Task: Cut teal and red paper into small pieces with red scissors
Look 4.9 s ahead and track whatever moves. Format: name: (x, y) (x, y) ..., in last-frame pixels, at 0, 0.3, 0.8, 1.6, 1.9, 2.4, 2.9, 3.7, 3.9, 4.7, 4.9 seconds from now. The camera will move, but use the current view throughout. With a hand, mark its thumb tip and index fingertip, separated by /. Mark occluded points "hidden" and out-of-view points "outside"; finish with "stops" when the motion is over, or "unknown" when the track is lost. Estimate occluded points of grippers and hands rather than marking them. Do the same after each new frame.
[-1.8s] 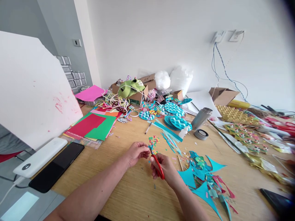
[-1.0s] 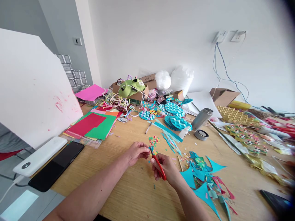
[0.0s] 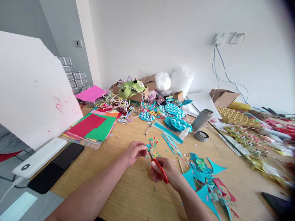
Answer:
left hand: (148, 147)/(146, 148) (147, 147)/(145, 148) (149, 151)/(147, 151) stops

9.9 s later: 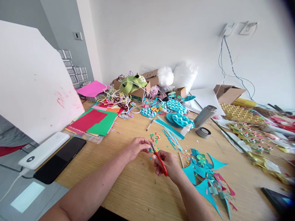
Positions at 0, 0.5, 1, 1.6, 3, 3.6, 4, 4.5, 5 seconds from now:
red scissors: (159, 160) (165, 154) (159, 159) stops
right hand: (151, 156)/(157, 161) (156, 150)/(159, 155) (151, 153)/(155, 159) stops

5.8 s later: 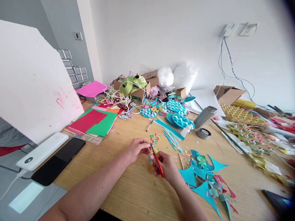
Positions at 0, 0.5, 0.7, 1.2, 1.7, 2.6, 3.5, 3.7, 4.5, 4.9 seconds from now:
red scissors: (157, 161) (163, 156) (169, 154) (170, 152) (160, 158) (163, 155) (169, 151) (168, 151) (163, 155) (158, 161)
small teal paper scrap: (150, 160) (150, 160) (150, 160) (150, 160) (150, 160) (153, 148) (157, 151) (155, 148) (149, 141) (150, 140)
left hand: (152, 145)/(151, 147) (148, 142)/(147, 143) (146, 145)/(146, 145) (143, 146)/(144, 147) (147, 151)/(153, 152) (154, 149)/(153, 145) (153, 149)/(156, 149) (153, 146)/(155, 144) (150, 143)/(147, 142) (149, 143)/(148, 142)
right hand: (149, 156)/(155, 161) (155, 151)/(161, 158) (162, 148)/(165, 155) (163, 146)/(166, 153) (159, 155)/(161, 155) (160, 151)/(162, 151) (161, 150)/(164, 149) (160, 150)/(165, 149) (157, 151)/(161, 155) (150, 157)/(156, 161)

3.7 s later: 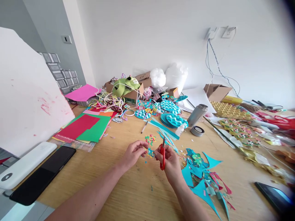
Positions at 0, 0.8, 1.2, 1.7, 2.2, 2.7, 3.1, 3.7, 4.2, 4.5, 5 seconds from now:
red scissors: (163, 153) (158, 157) (153, 163) stops
small teal paper scrap: (149, 150) (143, 143) (144, 143) (146, 144) (146, 145) stops
left hand: (147, 149)/(150, 146) (144, 146)/(142, 145) (143, 145)/(142, 144) (145, 147)/(144, 147) (145, 147)/(144, 148) (146, 149)/(144, 150) stops
right hand: (155, 152)/(159, 151) (151, 154)/(155, 157) (145, 160)/(151, 164) stops

